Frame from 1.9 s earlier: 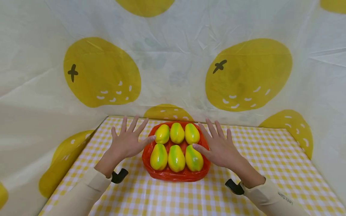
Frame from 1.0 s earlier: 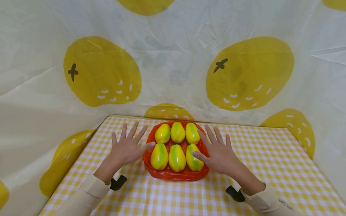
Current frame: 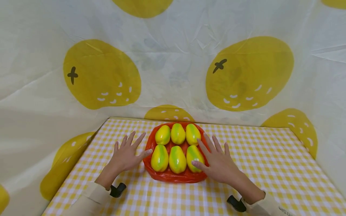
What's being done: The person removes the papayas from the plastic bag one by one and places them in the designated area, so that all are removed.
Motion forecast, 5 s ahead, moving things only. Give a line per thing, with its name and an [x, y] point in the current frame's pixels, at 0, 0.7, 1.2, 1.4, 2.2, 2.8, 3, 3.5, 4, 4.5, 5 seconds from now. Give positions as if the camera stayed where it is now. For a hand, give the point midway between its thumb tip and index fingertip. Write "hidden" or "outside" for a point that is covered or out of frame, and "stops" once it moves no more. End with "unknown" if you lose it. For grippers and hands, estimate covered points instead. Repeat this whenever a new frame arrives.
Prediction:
left hand: [150, 142] [152, 143] [152, 143] [155, 146] [155, 148] stops

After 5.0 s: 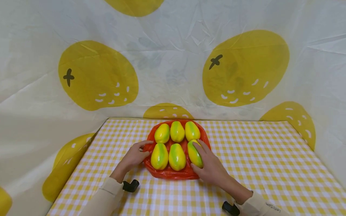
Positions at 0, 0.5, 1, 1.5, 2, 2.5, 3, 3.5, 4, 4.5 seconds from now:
yellow-green papaya: [196, 154] [198, 151] [201, 150] [204, 148] [209, 145] [214, 144] [217, 142] [222, 141] [225, 139] [229, 136]
right hand: [195, 154] [198, 152] [201, 150] [204, 148] [209, 145] [214, 143] [218, 143] [223, 142] [226, 140] [229, 137]

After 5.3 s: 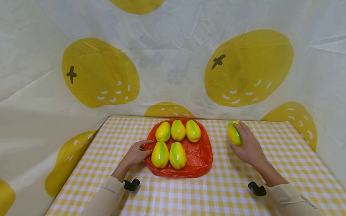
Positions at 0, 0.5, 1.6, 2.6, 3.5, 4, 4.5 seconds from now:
yellow-green papaya: [235, 133] [239, 131] [245, 130] [251, 129] [256, 128] [258, 128] [260, 128]
right hand: [236, 134] [240, 133] [246, 130] [252, 128] [258, 129] [261, 128] [263, 127]

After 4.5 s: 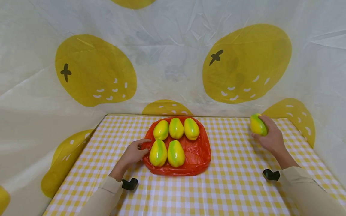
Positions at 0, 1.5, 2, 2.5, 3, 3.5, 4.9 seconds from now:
yellow-green papaya: [258, 125] [263, 125] [265, 125] [266, 125] [266, 126] [267, 127] [269, 128]
right hand: [261, 125] [266, 124] [267, 124] stops

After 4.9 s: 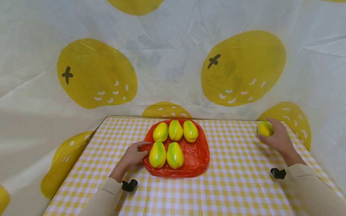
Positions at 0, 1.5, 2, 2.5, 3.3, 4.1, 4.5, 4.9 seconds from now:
right hand: [266, 127] [246, 128] [241, 131] [236, 133] [229, 135] [222, 139] [217, 140] [212, 144]

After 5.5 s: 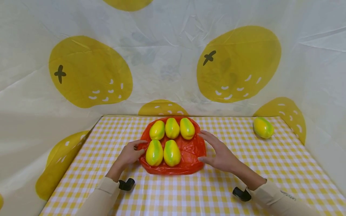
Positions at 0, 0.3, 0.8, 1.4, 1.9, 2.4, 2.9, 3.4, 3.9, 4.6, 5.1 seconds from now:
yellow-green papaya: [172, 153] [172, 153] [172, 153] [172, 153] [172, 153] [171, 153] [172, 153] [172, 152] [173, 152] [176, 153] [180, 151]
right hand: [201, 147] [197, 149] [189, 151] [179, 152] [172, 152] [169, 152] [170, 152] [171, 152] [172, 152] [175, 153] [180, 152]

